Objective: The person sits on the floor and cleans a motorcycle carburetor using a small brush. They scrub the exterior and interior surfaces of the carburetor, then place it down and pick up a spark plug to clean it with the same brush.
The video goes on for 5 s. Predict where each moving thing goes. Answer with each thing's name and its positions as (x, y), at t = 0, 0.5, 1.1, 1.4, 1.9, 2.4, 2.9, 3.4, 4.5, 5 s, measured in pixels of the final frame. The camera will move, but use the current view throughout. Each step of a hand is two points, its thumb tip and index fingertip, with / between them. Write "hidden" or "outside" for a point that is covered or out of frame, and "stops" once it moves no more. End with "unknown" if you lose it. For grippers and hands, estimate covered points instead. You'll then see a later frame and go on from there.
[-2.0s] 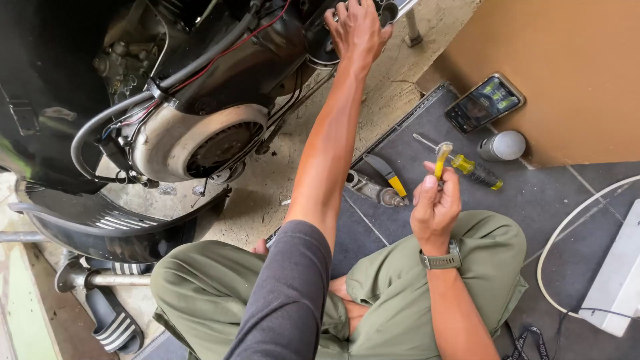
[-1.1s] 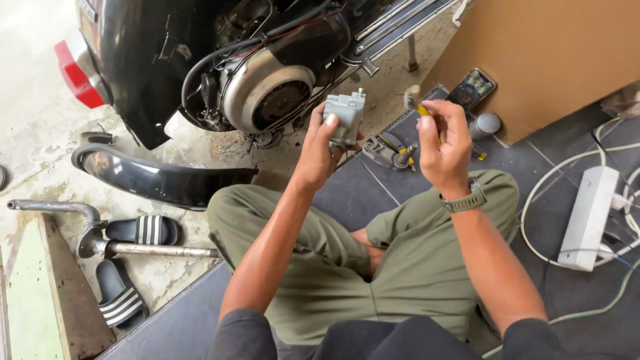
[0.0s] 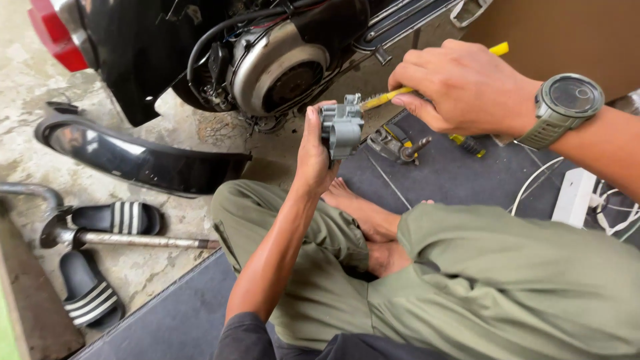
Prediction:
grey metal carburetor: (342, 127) (355, 119) (335, 126) (336, 130) (338, 135) (335, 133) (336, 134) (331, 136) (329, 141) (333, 142)
small yellow-handled brush: (430, 80) (392, 62) (375, 109) (372, 115) (378, 117) (374, 115) (375, 118) (387, 116) (389, 104) (385, 108)
left hand: (309, 109)/(336, 106) (326, 88)/(362, 93) (306, 105)/(341, 108) (307, 112)/(340, 114) (307, 121)/(338, 113) (304, 119)/(338, 116) (304, 121)/(338, 118) (300, 121)/(333, 116) (300, 124)/(335, 118) (302, 124)/(339, 122)
right hand: (397, 100)/(400, 89) (373, 89)/(375, 86) (359, 127)/(358, 124) (356, 135)/(362, 137) (360, 138)/(364, 143) (353, 135)/(367, 140) (353, 137)/(366, 144) (366, 134)/(379, 139) (368, 118)/(372, 119) (363, 123)/(367, 122)

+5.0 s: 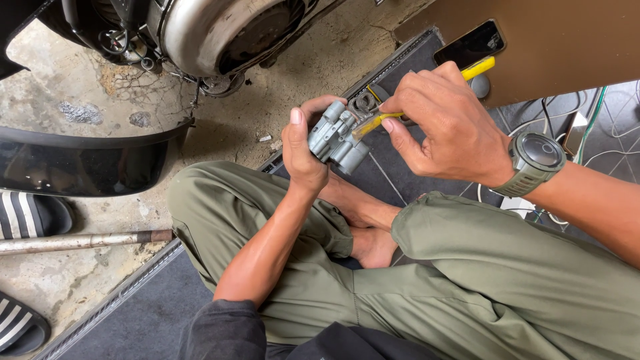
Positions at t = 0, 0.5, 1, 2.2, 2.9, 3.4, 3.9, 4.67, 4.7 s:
small yellow-handled brush: (420, 100) (409, 105) (409, 107) (401, 138) (422, 121) (419, 120) (413, 123) (402, 134) (401, 134)
left hand: (294, 113)/(342, 104) (301, 114)/(343, 105) (303, 108)/(349, 106) (298, 114)/(342, 108) (298, 120)/(344, 110) (299, 118)/(345, 110) (283, 110)/(331, 104) (322, 117)/(356, 118) (325, 118)/(360, 121)
right hand: (387, 118)/(389, 115) (372, 129)/(381, 124) (380, 127)/(388, 127) (370, 160)/(392, 168) (383, 142)/(407, 151) (385, 138)/(409, 147) (378, 144)/(402, 153) (369, 149)/(387, 157) (366, 155)/(382, 163)

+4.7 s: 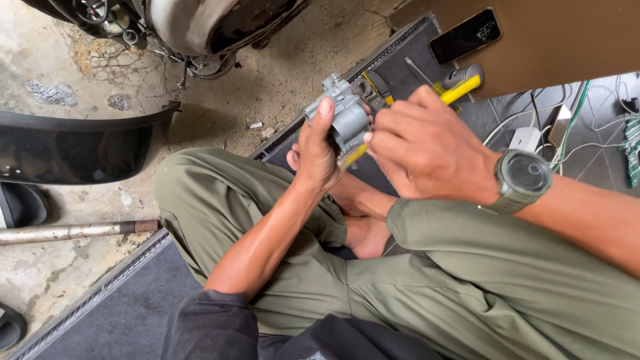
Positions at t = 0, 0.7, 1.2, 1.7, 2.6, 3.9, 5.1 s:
grey metal carburetor: (343, 115) (345, 112) (345, 114) (347, 115) (347, 115) (337, 111) (330, 111)
small yellow-handled brush: (408, 121) (422, 107) (425, 105) (416, 112) (422, 116) (415, 122) (418, 123)
left hand: (327, 102)/(362, 108) (325, 97)/(359, 104) (317, 97)/(356, 95) (318, 100)/(359, 105) (318, 104)/(363, 107) (307, 88)/(341, 71) (297, 89)/(334, 78)
right hand: (371, 142)/(387, 151) (383, 128)/(409, 135) (386, 125)/(409, 133) (376, 135)/(401, 142) (388, 130)/(410, 140) (381, 134)/(383, 132) (378, 129)/(389, 126)

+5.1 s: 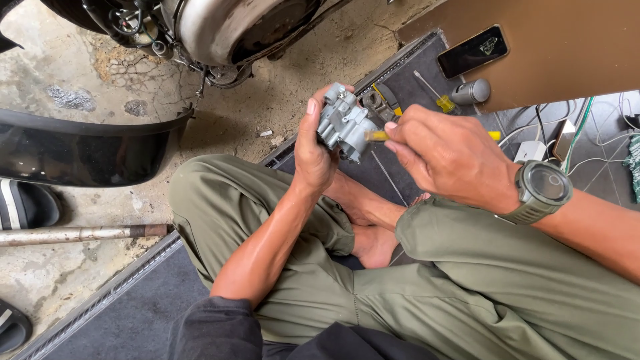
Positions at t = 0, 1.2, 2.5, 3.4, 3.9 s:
grey metal carburetor: (344, 122) (349, 136) (353, 139) (364, 141) (366, 144)
small yellow-handled brush: (431, 136) (438, 138) (435, 144) (439, 122) (435, 123)
left hand: (313, 101)/(348, 91) (328, 116)/(359, 107) (330, 120)/(360, 107) (347, 127)/(371, 116) (350, 128)/(370, 113)
right hand: (392, 140)/(403, 138) (384, 158)/(401, 154) (383, 160)/(412, 170) (407, 144)/(407, 154) (417, 141)/(410, 158)

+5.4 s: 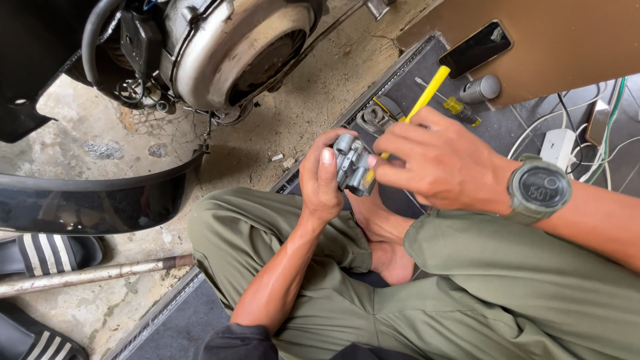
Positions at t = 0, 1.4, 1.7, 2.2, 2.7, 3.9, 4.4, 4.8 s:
small yellow-handled brush: (404, 128) (413, 134) (408, 142) (413, 151) (422, 130) (414, 135) (415, 129) (418, 161)
left hand: (327, 153)/(353, 138) (316, 153)/(348, 137) (317, 152)/(351, 137) (310, 142)/(355, 135) (322, 133)/(357, 135) (330, 142)/(348, 143) (314, 132)/(374, 134) (322, 132)/(370, 139)
right hand: (384, 161)/(391, 167) (389, 163)/(386, 170) (376, 179)/(379, 185) (373, 183)/(388, 189) (400, 140)/(403, 149) (400, 149)/(414, 158) (402, 145)/(403, 142) (384, 169)/(389, 166)

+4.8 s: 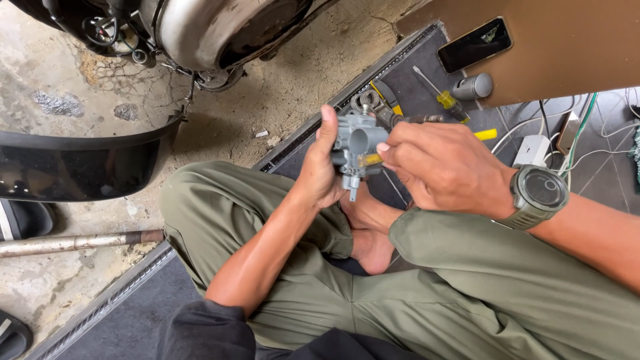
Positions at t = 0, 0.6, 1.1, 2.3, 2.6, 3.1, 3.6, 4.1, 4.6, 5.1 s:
grey metal carburetor: (357, 145) (355, 147) (352, 145) (339, 146) (337, 139) (342, 132) (355, 137) (353, 144) stops
small yellow-handled brush: (426, 148) (425, 143) (417, 160) (423, 133) (418, 118) (418, 124) (430, 128) (429, 128) (420, 140) (438, 133)
left hand: (325, 108)/(372, 121) (322, 110)/(368, 122) (312, 112)/(364, 113) (296, 112)/(364, 110) (291, 108)/(352, 101) (314, 111)/(326, 112) (326, 112)/(354, 100) (332, 121)/(357, 110) stops
right hand: (390, 153)/(395, 151) (389, 154)/(393, 150) (378, 172)/(401, 180) (411, 145)/(419, 135) (408, 138)/(411, 126) (412, 137)/(419, 132) (382, 163)/(381, 150) (385, 153)/(381, 157) (379, 165)/(380, 168) (396, 165)/(393, 156)

